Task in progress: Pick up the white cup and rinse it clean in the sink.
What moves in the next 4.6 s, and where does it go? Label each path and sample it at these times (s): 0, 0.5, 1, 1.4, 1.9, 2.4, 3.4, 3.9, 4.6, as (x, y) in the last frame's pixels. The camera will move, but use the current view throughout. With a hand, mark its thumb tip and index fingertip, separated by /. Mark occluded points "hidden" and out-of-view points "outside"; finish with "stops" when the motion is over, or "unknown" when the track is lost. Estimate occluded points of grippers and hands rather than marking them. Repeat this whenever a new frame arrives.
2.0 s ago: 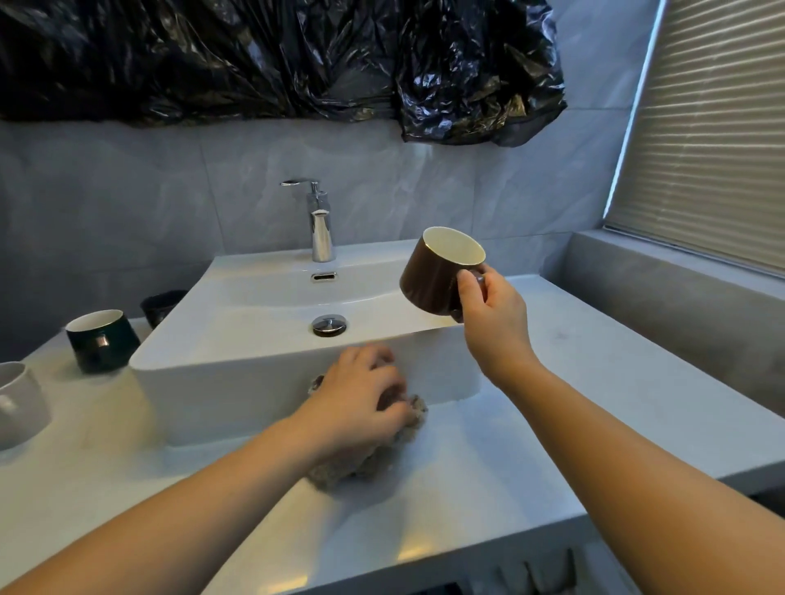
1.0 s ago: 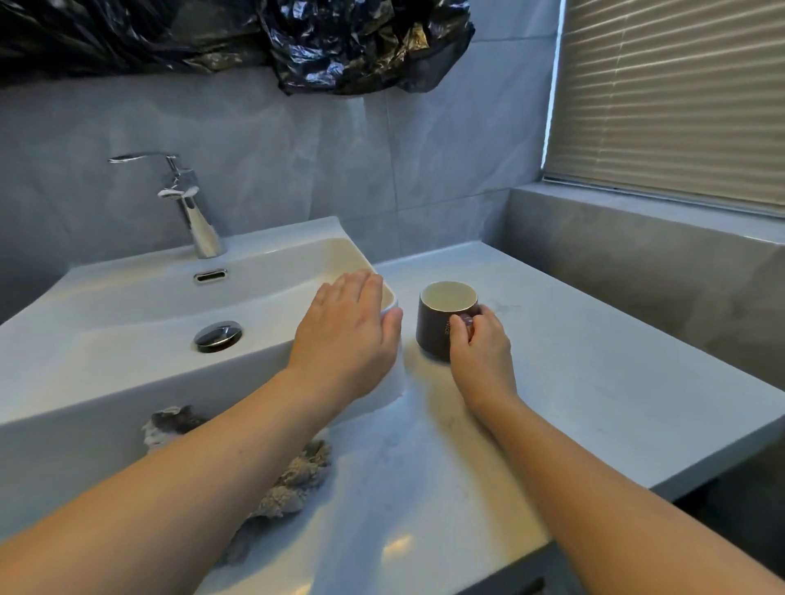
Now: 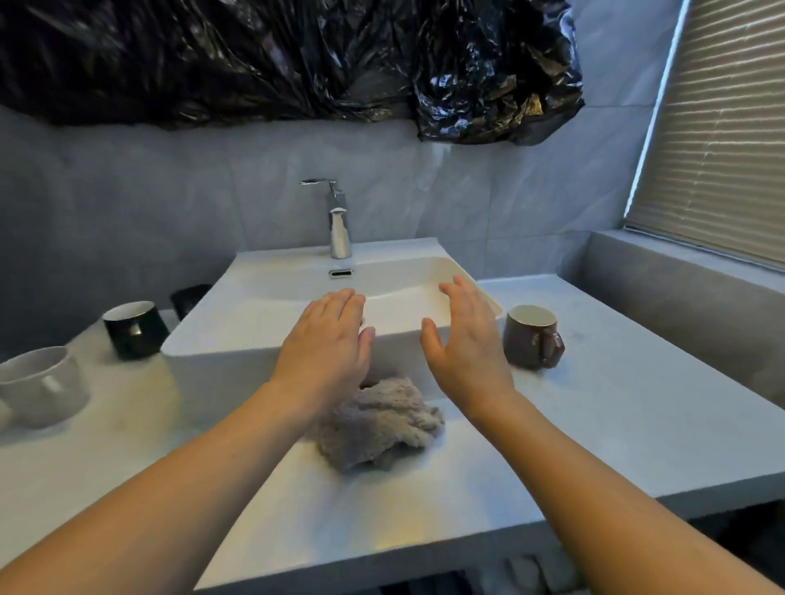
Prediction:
white cup: (42, 386) (42, 386) (42, 386) (44, 387) (46, 305) (206, 237) (335, 266) (342, 254) (336, 252)
left hand: (368, 324)/(358, 295) (157, 328)/(161, 314) (2, 383)/outside (27, 394)/(14, 373) (28, 325)/outside (198, 257)/(169, 216) (329, 279)/(314, 255) (301, 211)/(300, 210) (298, 187)/(309, 180)
right hand: (426, 319)/(440, 285) (212, 330)/(212, 305) (58, 365)/(65, 361) (46, 390)/(54, 397) (53, 324)/(52, 329) (220, 251)/(209, 265) (351, 272)/(344, 277) (360, 244)/(355, 251) (356, 240)/(354, 249)

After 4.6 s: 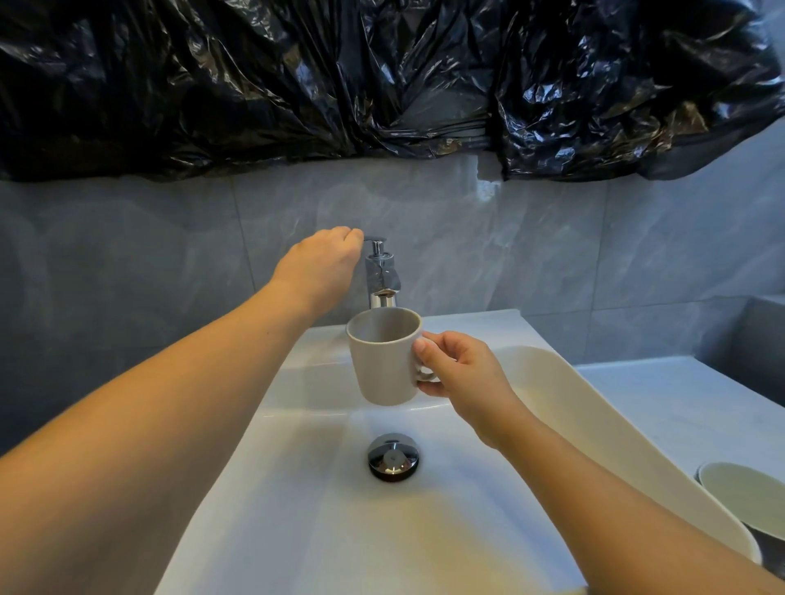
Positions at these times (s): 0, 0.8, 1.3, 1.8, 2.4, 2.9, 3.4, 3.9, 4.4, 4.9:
white cup: (385, 355) (393, 346) (394, 343) (392, 347) (376, 381) (376, 384) (401, 384) (403, 380) (388, 374) (381, 372)
left hand: (331, 255)/(347, 243) (326, 270)/(348, 237) (336, 257)/(356, 244) (336, 252)/(365, 236) (337, 244)/(370, 226) (337, 248)/(371, 230) (404, 406)/(397, 350) (395, 418)/(394, 342) (379, 412)/(376, 333) (383, 371)/(366, 320)
right hand: (418, 340)/(415, 357) (429, 333)/(417, 339) (433, 328)/(420, 329) (431, 332)/(418, 334) (413, 356)/(412, 377) (413, 355)/(415, 375) (444, 365)/(435, 378) (433, 394)/(424, 408) (417, 383)/(405, 390) (420, 334)/(408, 353)

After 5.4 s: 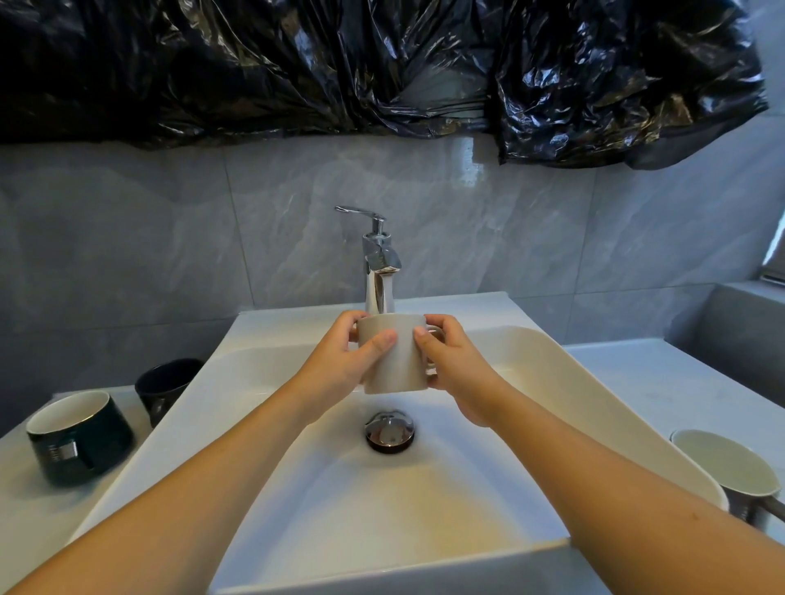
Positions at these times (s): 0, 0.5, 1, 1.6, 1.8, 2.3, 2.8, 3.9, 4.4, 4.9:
white cup: (394, 352) (405, 353) (406, 353) (401, 351) (403, 349) (396, 351) (408, 344) (410, 351) (380, 376) (396, 357)
left hand: (392, 330)/(381, 320) (391, 308)/(388, 335) (383, 309)/(400, 326) (387, 311)/(402, 331) (387, 328)/(406, 330) (383, 316)/(396, 328) (392, 327)/(405, 325) (390, 346)/(389, 319) (341, 337)/(342, 358) (350, 364)/(369, 371)
right hand: (415, 325)/(415, 317) (424, 321)/(442, 315) (406, 335)/(440, 313) (396, 327)/(421, 327) (416, 314)/(423, 328) (407, 320)/(406, 347) (414, 317)/(399, 338) (419, 322)/(412, 341) (369, 378)/(391, 354) (367, 339)/(389, 320)

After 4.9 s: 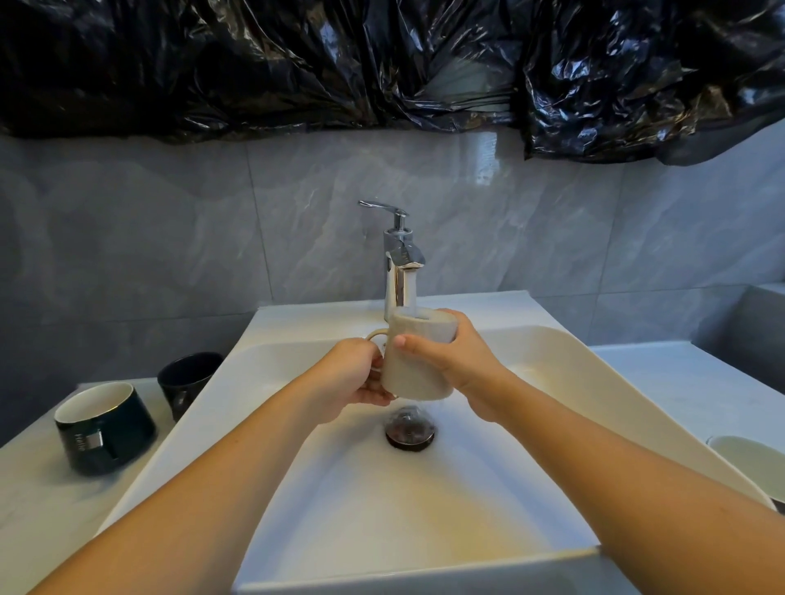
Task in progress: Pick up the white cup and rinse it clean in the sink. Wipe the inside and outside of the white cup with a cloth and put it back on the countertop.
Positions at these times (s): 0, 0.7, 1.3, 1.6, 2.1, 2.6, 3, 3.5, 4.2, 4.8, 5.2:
white cup: (418, 355) (447, 336) (445, 369) (446, 403) (455, 414) (499, 412) (507, 401) (479, 340) (427, 330) (442, 342) (477, 350)
left hand: (371, 361)/(389, 369) (374, 249)/(376, 198) (387, 331)/(394, 334) (394, 389)/(400, 414) (398, 379)/(401, 394) outside/(435, 594) (496, 584)/(485, 588) (328, 413)/(356, 403) (148, 274)/(216, 269) (223, 426)/(135, 447) (207, 464)/(170, 510)
right hand: (391, 336)/(411, 317) (435, 304)/(454, 311) (440, 318)/(457, 339) (436, 350)/(454, 356) (459, 390)/(464, 370) (514, 391)/(512, 390) (532, 376)/(530, 379) (497, 313)/(497, 323) (448, 309)/(442, 316) (462, 308)/(457, 321) (504, 309)/(488, 322)

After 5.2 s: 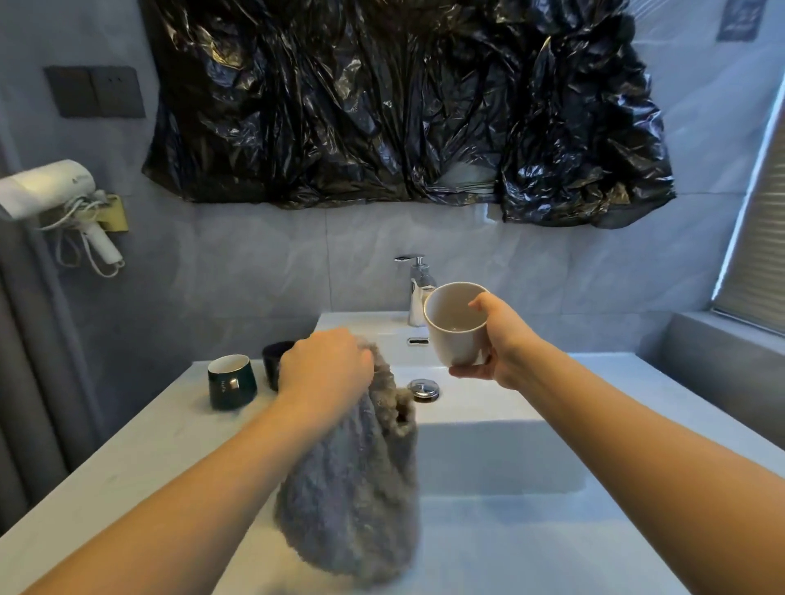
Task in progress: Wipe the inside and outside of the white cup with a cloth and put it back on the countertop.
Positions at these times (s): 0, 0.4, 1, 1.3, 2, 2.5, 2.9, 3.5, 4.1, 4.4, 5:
white cup: (457, 323) (448, 344) (466, 365) (456, 373) (452, 374) (459, 367) (459, 371) (467, 372) (471, 369) (476, 365) (475, 361)
gray fluffy cloth: (352, 472) (391, 422) (415, 424) (409, 430) (414, 434) (415, 437) (408, 453) (408, 434) (406, 443) (402, 437) (407, 433)
left hand: (355, 354)/(346, 365) (365, 318)/(375, 327) (421, 349)/(441, 341) (410, 363)/(430, 344) (426, 352)/(431, 358) (420, 359)/(427, 359) (453, 404)/(454, 398) (450, 407)/(455, 409) (423, 397)/(449, 392) (449, 405)/(474, 388) (454, 376)/(457, 379)
right hand: (467, 305)/(463, 312) (458, 334)/(456, 336) (471, 355)/(463, 350) (460, 357)/(457, 346) (476, 341)/(464, 349) (468, 339)/(461, 353) (460, 345)/(456, 350) (462, 413)/(464, 346) (462, 401)/(474, 338) (468, 396)/(480, 338) (466, 387)/(475, 326)

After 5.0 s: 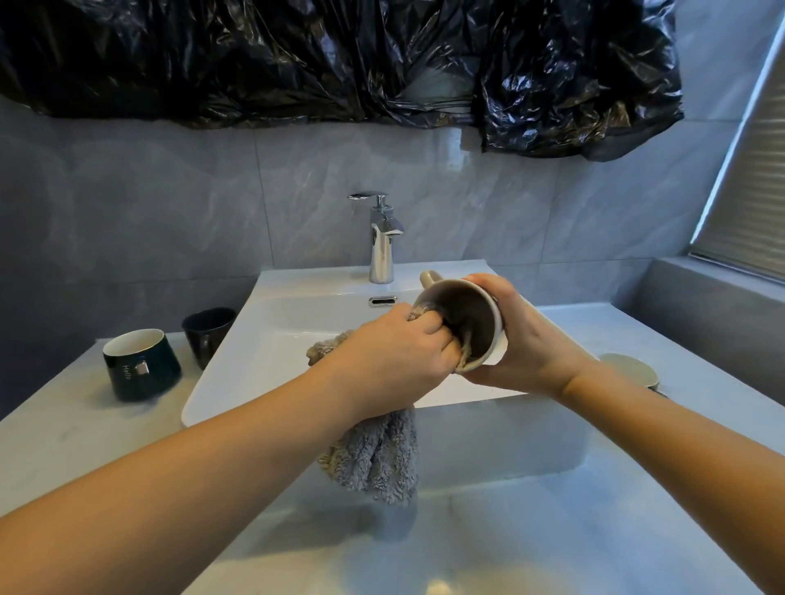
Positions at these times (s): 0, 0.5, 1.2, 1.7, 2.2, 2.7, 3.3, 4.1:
white cup: (460, 324) (462, 331) (474, 335) (471, 324) (464, 325) (451, 320) (458, 323) (454, 309)
gray fluffy cloth: (374, 432) (383, 444) (383, 447) (403, 454) (426, 463) (406, 448) (394, 438) (397, 435)
left hand: (435, 346)/(436, 349) (443, 370)/(469, 361) (441, 373)/(469, 370) (453, 364)/(482, 350) (478, 360)/(482, 360) (443, 348)/(463, 335) (418, 365)/(423, 368) (423, 343)/(437, 333)
right hand: (449, 359)/(459, 277) (467, 369)/(455, 291) (470, 375)/(464, 288) (465, 363)/(468, 277) (461, 358)/(457, 275) (506, 319)/(485, 283) (499, 311)/(506, 316) (491, 321)/(507, 343)

